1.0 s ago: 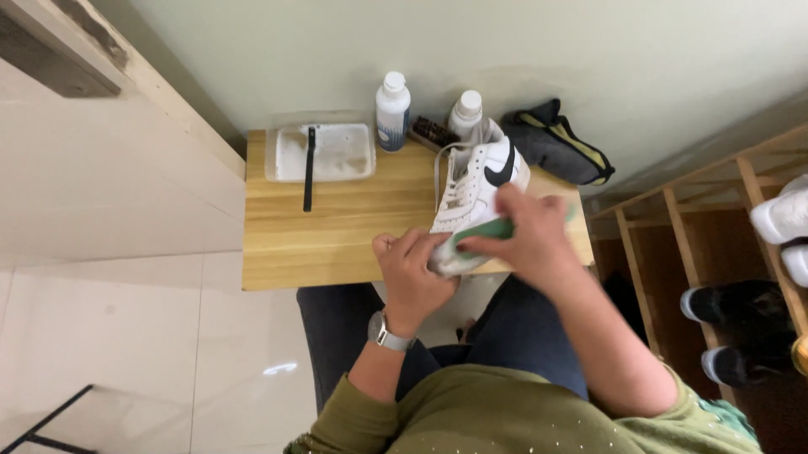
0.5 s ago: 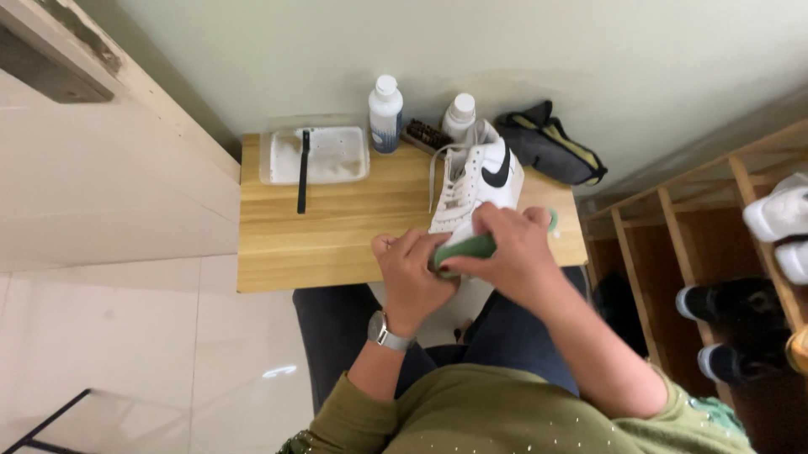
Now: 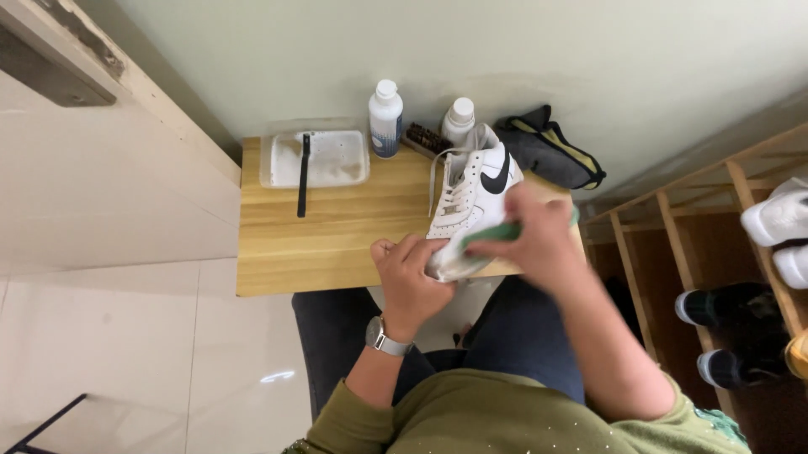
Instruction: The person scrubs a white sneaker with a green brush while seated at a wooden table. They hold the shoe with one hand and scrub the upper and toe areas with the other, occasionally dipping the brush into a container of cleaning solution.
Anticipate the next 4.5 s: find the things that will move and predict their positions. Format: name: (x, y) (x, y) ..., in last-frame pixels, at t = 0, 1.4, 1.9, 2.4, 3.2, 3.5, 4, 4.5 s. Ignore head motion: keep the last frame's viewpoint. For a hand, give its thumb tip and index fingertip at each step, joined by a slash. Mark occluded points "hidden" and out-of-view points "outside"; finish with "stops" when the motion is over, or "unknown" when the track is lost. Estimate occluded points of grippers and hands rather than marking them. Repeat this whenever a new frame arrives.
green scrub brush: (511, 231) (529, 214) (532, 211) (527, 218) (493, 232) (480, 246) (530, 219) (512, 231)
left hand: (449, 261)/(448, 246) (448, 262)/(438, 247) (444, 261)/(440, 243) (454, 256)/(450, 237) (448, 257)/(444, 241) (454, 261)/(449, 243) (454, 260)/(446, 244) (466, 258)/(454, 245)
right hand: (469, 257)/(510, 216) (499, 229)/(525, 195) (504, 232)/(527, 188) (497, 242)/(525, 198) (459, 260)/(486, 219) (447, 278)/(481, 233) (498, 237)/(531, 206) (475, 257)/(512, 222)

